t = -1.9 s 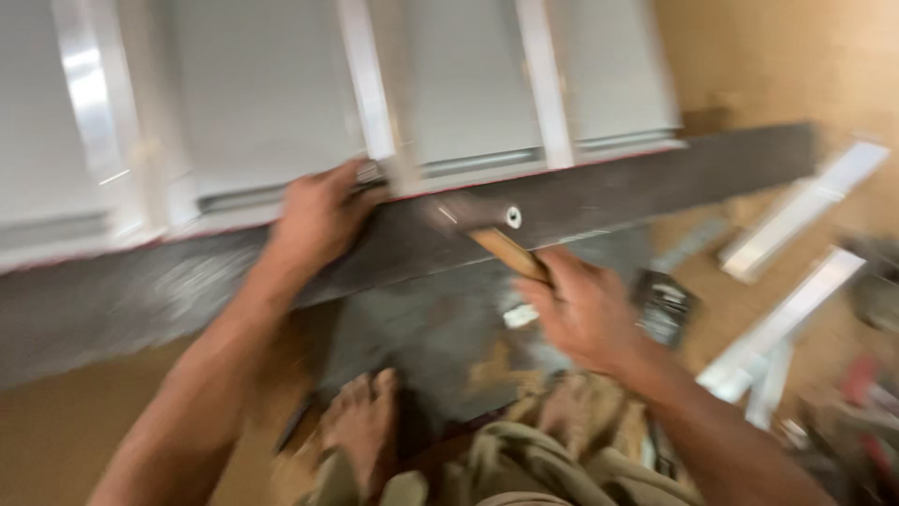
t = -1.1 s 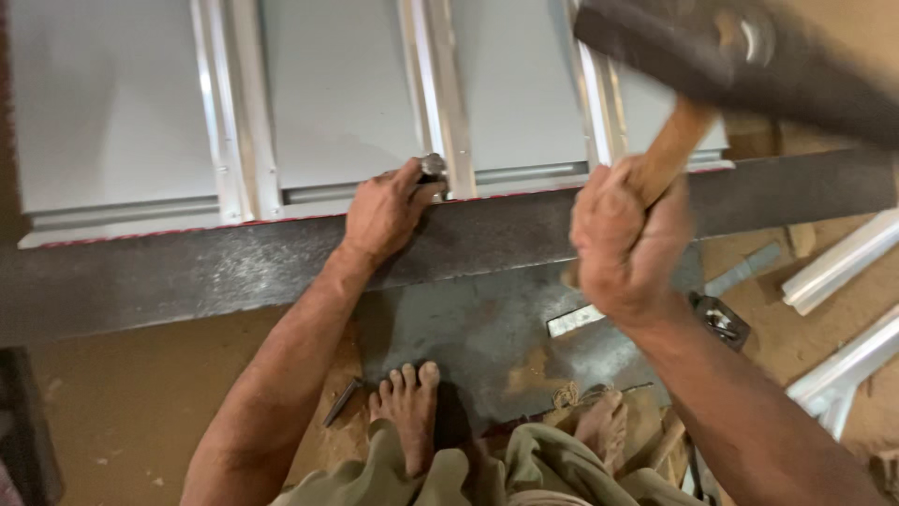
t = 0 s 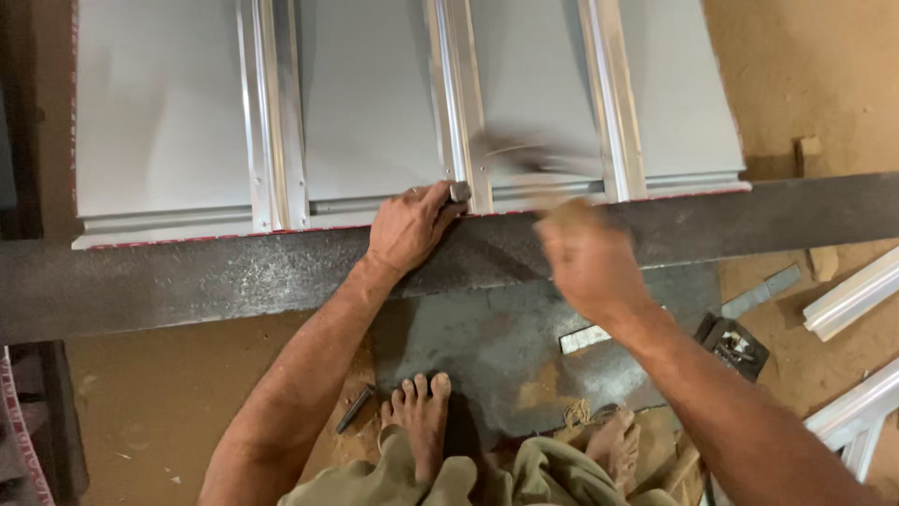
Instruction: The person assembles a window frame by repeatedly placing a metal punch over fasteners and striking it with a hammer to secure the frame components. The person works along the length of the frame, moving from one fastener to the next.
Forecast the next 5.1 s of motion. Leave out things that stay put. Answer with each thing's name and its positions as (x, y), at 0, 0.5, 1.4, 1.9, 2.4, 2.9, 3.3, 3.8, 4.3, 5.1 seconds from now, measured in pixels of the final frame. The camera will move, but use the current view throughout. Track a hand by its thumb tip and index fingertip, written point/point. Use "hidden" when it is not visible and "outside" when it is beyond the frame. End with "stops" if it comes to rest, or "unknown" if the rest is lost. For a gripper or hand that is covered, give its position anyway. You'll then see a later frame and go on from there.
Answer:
wooden-handled hammer: (548, 190) (516, 325) (547, 390) (547, 390) (547, 390) (545, 405) (573, 296) (560, 203) (551, 200) (588, 163)
steel punch: (458, 195) (420, 175) (432, 212) (436, 206) (435, 207) (425, 214) (493, 193) (498, 199) (494, 193) (496, 187)
gray ribbed metal frame panel: (400, 110) (400, 110) (445, 147) (450, 148) (449, 152) (421, 152) (410, 136) stops
left hand: (459, 205)/(445, 190) (438, 189)/(430, 181) (429, 224)/(420, 206) (435, 216)/(426, 196) (434, 217)/(423, 199) (435, 224)/(420, 208) (501, 211)/(491, 185) (495, 217)/(491, 184) (495, 208)/(492, 182) (497, 203)/(494, 180)
right hand: (564, 204)/(566, 223) (537, 358)/(550, 371) (512, 285)/(508, 283) (502, 219)/(507, 219) (480, 215)/(497, 223) (552, 432)/(581, 418) (617, 336)/(630, 346) (568, 251)/(590, 260) (585, 237)/(602, 244) (608, 218)/(616, 246)

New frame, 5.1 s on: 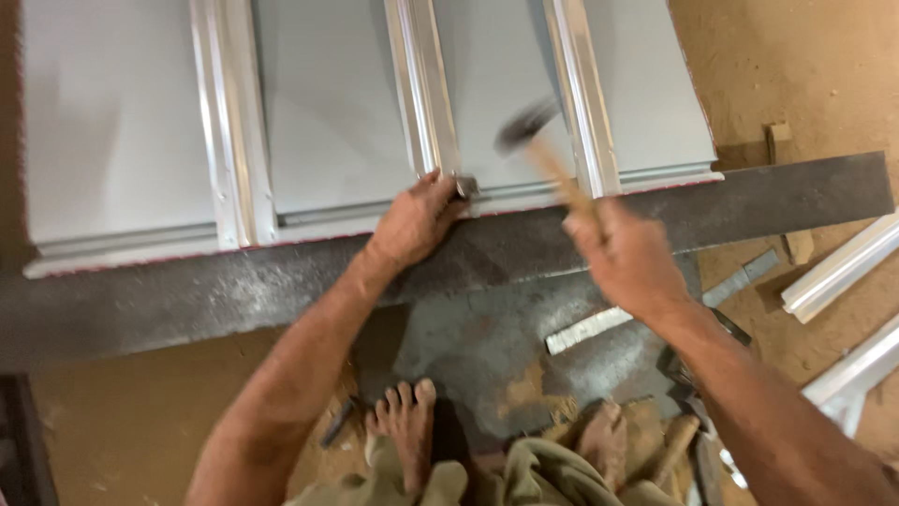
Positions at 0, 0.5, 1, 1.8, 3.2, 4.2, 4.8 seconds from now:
wooden-handled hammer: (548, 163) (523, 363) (551, 402) (551, 402) (798, 210) (559, 213) (616, 172)
steel punch: (464, 190) (477, 181) (406, 232) (414, 220) (498, 191) (498, 201) (496, 182)
gray ribbed metal frame panel: (358, 112) (358, 112) (358, 112) (392, 154) (364, 142) stops
left hand: (465, 207)/(461, 183) (490, 185)/(475, 177) (417, 232)/(390, 227) (429, 225)/(403, 216) (504, 206)/(495, 187) (504, 200)/(494, 182) (503, 193)/(489, 179)
right hand: (573, 217)/(583, 244) (557, 389)/(570, 405) (522, 358)/(516, 359) (498, 211)/(502, 207) (719, 283)/(710, 269) (621, 239)/(640, 250) (646, 239)/(653, 262)

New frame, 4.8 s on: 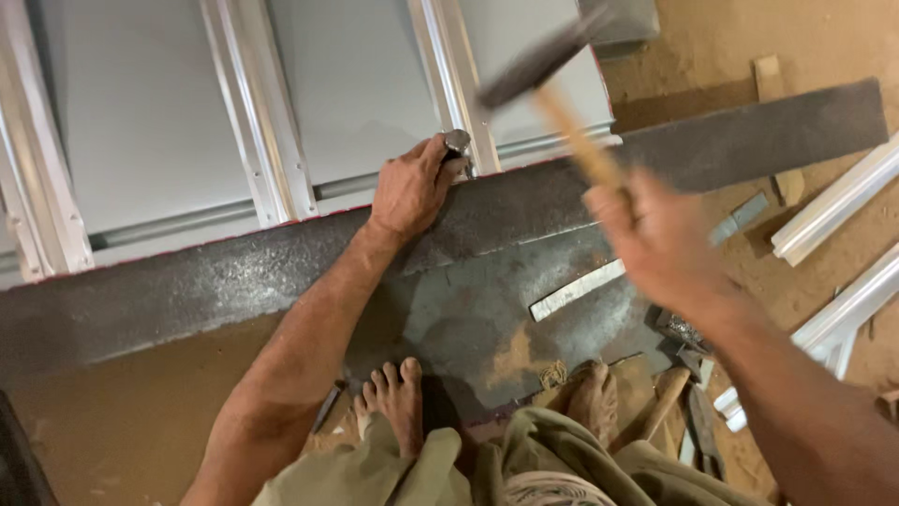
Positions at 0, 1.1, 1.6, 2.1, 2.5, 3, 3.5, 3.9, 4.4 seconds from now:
wooden-handled hammer: (565, 124) (535, 370) (535, 370) (535, 370) (535, 370) (571, 240) (582, 165) (726, 148) (824, 232)
steel punch: (455, 146) (407, 201) (399, 191) (400, 191) (404, 191) (493, 138) (500, 150) (441, 111) (437, 108)
gray ribbed metal frame panel: (288, 112) (288, 112) (341, 118) (352, 122) (346, 117) (325, 88) stops
left hand: (464, 157)/(448, 143) (409, 197)/(398, 187) (419, 192)/(395, 182) (417, 192)/(393, 182) (423, 190)/(397, 185) (502, 157)/(495, 134) (500, 167)/(490, 145) (454, 116)/(452, 107) (451, 112)/(450, 105)
right hand: (605, 193)/(617, 216) (519, 324)/(522, 326) (512, 183)/(513, 178) (488, 169)/(498, 162) (530, 340)/(545, 337) (609, 284)/(620, 281) (588, 223)/(600, 237) (619, 217)/(607, 222) (671, 211)/(648, 208)

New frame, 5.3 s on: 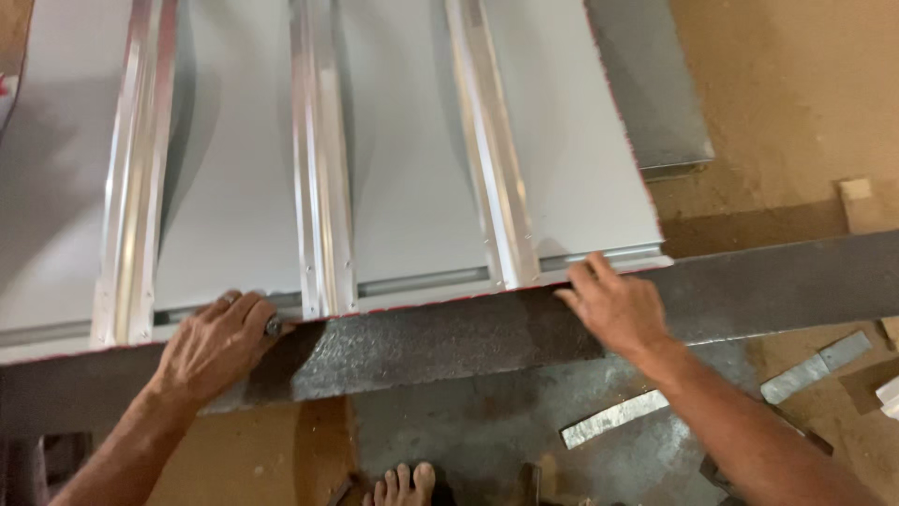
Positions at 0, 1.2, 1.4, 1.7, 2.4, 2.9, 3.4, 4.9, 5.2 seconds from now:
wooden-handled hammer: (534, 485) (534, 485) (534, 485) (534, 485) (534, 485) (534, 485) (534, 485) (595, 438) (628, 329)
steel punch: (272, 326) hidden hidden hidden (469, 477) (472, 491) hidden hidden (464, 429)
gray ribbed metal frame panel: (323, 162) (443, 295) (425, 277) (412, 289) (464, 327) (483, 354) (408, 321) (418, 355) (418, 355)
left hand: (274, 329)/(264, 311) (470, 468)/(462, 408) (466, 409)/(499, 379) (462, 418)/(497, 393) (458, 468)/(512, 433) (476, 490)/(521, 442) (461, 444)/(498, 423) (442, 451)/(485, 425) (491, 437)/(465, 424)
right hand: (561, 297)/(580, 275) (740, 472)/(750, 464) (755, 467)/(760, 457) (809, 481)/(800, 478) (651, 420)/(644, 428) (546, 418)/(557, 403) (566, 459)/(566, 438) outside (673, 397)/(685, 395)

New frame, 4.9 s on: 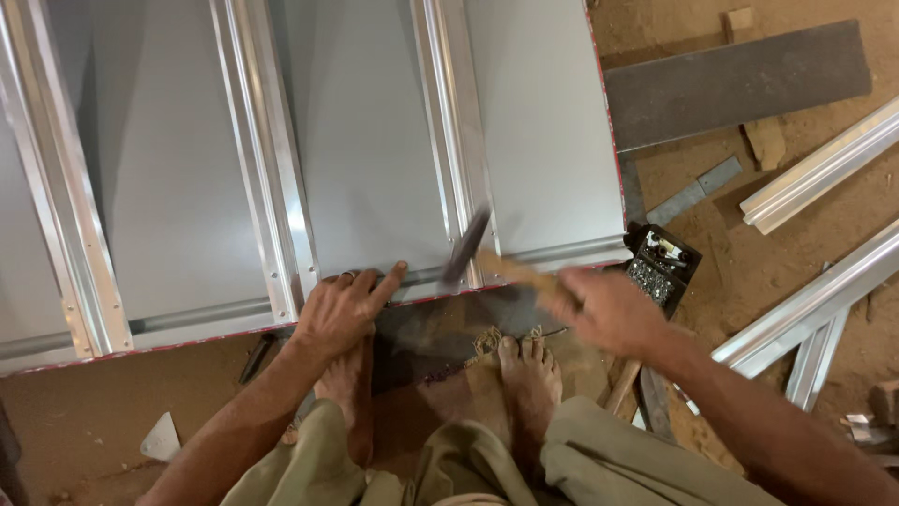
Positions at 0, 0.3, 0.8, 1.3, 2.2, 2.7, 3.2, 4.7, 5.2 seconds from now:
wooden-handled hammer: (506, 268) (521, 151) (604, 97) (563, 117) (485, 373) (485, 373) (485, 373) (530, 85) (485, 137)
steel punch: hidden (379, 264) (477, 112) (466, 110) (361, 195) (259, 278) (284, 285) (425, 123) (427, 139)
gray ribbed metal frame panel: (302, 162) (302, 162) (302, 162) (302, 162) (302, 162) (351, 151) (364, 169) (240, 169) (240, 169)
left hand: (365, 292)/(400, 261) (404, 265)/(382, 264) (483, 124)/(484, 107) (467, 117)/(464, 109) (345, 301)/(370, 271) (245, 268)/(300, 234) (281, 279)/(318, 241) (430, 138)/(428, 125) (437, 152)/(426, 142)
right hand: (551, 305)/(563, 307) (556, 200)/(569, 201) (628, 172)/(633, 185) (606, 195)/(610, 202) (549, 363)/(536, 361) (476, 195)/(485, 207) (488, 188)/(506, 187) (571, 165)/(590, 182) (532, 212)/(560, 224)

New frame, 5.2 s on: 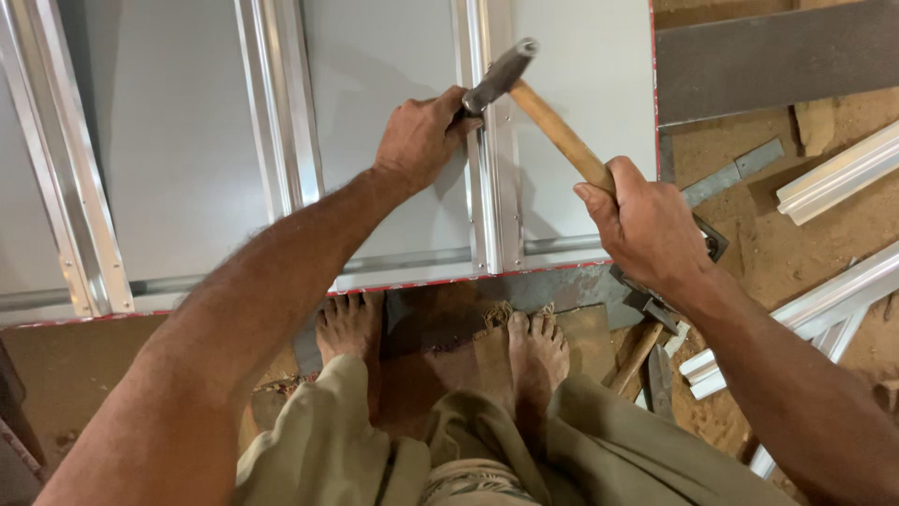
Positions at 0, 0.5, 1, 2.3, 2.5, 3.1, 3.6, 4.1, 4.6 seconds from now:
wooden-handled hammer: (544, 115) (761, 191) (828, 132) (505, 329) (483, 343) (483, 343) (483, 343) (457, 344) (361, 144)
steel punch: (468, 107) (470, 97) (469, 98) hidden hidden (202, 195) (254, 122) (278, 90) (292, 71)
gray ribbed metal frame panel: (316, 148) (316, 148) (316, 148) (194, 191) (134, 229) hidden (264, 185) (315, 178) (297, 167)
left hand: (478, 121)/(466, 110) (474, 116)/(460, 105) (473, 116)/(461, 102) (334, 271)/(351, 238) (296, 257)/(328, 226) (92, 144)/(114, 102) (344, 277)/(353, 275) (368, 279)/(367, 275) (295, 67)/(295, 55)
right hand: (574, 193)/(600, 207) (746, 180)/(722, 195) (677, 156)/(647, 177) (440, 354)/(434, 359) (413, 290)/(420, 302) (380, 95)/(405, 100) (506, 285)/(521, 277) (520, 354)/(525, 334) (437, 177)/(446, 157)

